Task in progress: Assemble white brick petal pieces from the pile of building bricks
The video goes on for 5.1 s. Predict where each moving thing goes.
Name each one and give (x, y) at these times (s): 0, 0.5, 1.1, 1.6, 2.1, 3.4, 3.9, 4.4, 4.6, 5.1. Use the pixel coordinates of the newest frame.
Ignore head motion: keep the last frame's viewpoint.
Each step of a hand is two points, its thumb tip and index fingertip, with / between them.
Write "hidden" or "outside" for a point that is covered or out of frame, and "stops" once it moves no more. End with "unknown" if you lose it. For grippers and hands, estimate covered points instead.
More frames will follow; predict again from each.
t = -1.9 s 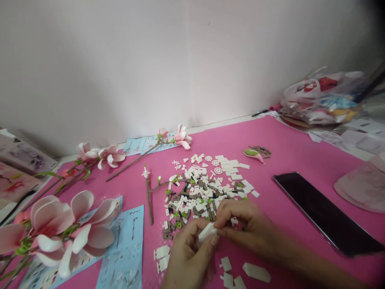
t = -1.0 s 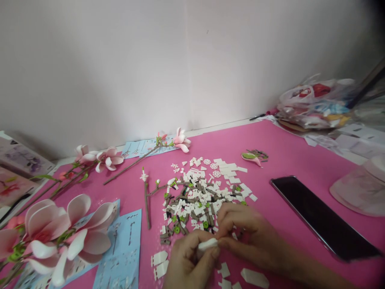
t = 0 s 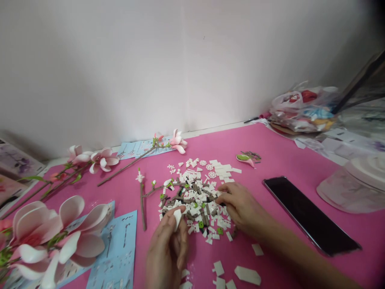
white brick petal: (177, 218) (191, 220) (205, 228) (231, 237) (242, 259) (242, 270) stops
left hand: (176, 211)/(185, 210) (191, 217)/(196, 210) (185, 217)/(192, 212) outside outside outside outside outside outside outside
right hand: (229, 200)/(217, 205) (224, 200)/(220, 206) (213, 228)/(211, 225) (240, 238)/(238, 238) (250, 261)/(251, 261) (260, 237)/(260, 242) (257, 254)/(243, 244) (229, 240)/(218, 216) (228, 231)/(216, 213) (231, 207)/(217, 199)

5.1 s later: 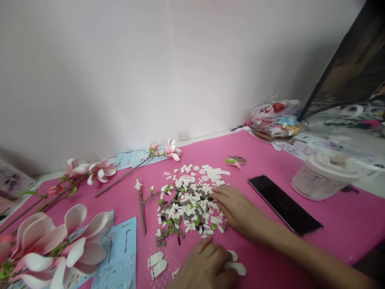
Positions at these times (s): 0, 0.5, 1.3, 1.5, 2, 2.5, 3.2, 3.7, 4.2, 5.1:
left hand: (240, 279)/(239, 271) (239, 282)/(240, 271) outside/(242, 272) outside/(241, 270) outside/(241, 272) outside/(240, 272) outside/(241, 274) outside/(240, 271) outside/(241, 274) outside/(237, 271)
right hand: (220, 203)/(209, 198) (202, 187)/(202, 183) (240, 201)/(239, 206) (241, 205)/(238, 211) (237, 208)/(237, 212) (224, 202)/(224, 207) (223, 197)/(223, 203) (231, 200)/(231, 208) (233, 201)/(232, 207) (203, 192)/(202, 197)

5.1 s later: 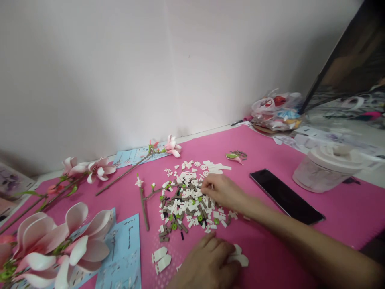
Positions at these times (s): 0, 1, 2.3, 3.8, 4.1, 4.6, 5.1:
left hand: outside/(242, 263) outside/(247, 266) outside/(244, 266) (225, 265)/(213, 283) (228, 277)/outside (237, 277)/(221, 285) (242, 267)/(218, 269)
right hand: (206, 188)/(205, 193) (247, 197)/(245, 200) (244, 207)/(243, 214) (215, 189)/(210, 195) (215, 190)/(214, 198) (217, 189)/(212, 196) (215, 199)/(212, 202)

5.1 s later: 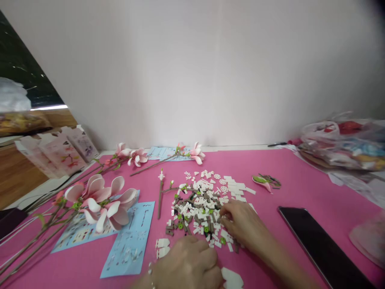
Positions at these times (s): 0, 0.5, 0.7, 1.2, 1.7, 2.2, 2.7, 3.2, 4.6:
brown brick branch with buds: (161, 195) (161, 183) (161, 183) (165, 187) (166, 184) stops
left hand: (234, 287)/(211, 281) (165, 191)/(167, 189) (167, 192)/(166, 189) (178, 196)/(178, 198) (184, 201)/(186, 189) (169, 227)/(173, 215) (189, 204)/(197, 201) (199, 218)/(201, 221) (200, 210)/(203, 217)
right hand: (226, 217)/(222, 219) (227, 211)/(225, 220) (227, 212)/(226, 220) (228, 211)/(227, 219) (229, 209)/(226, 216) (228, 212)/(225, 218) (227, 205)/(220, 206) (225, 207)/(219, 209) (224, 203)/(221, 205)

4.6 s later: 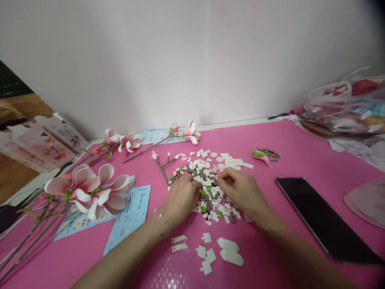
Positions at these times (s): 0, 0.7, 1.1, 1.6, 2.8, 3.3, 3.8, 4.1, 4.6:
left hand: (197, 189)/(200, 195) (182, 185)/(185, 190) (190, 190)/(194, 192) (181, 178)/(181, 184) (195, 176)/(197, 176) (203, 184)/(208, 185) (221, 198)/(224, 199) (208, 192)/(214, 199) (200, 184)/(204, 188)
right hand: (222, 180)/(218, 182) (222, 182)/(217, 187) (222, 185)/(217, 191) (222, 185)/(217, 189) (224, 182)/(217, 183) (231, 182)/(226, 186) (233, 181)/(231, 186) (231, 183)/(230, 188) (229, 186)/(227, 194)

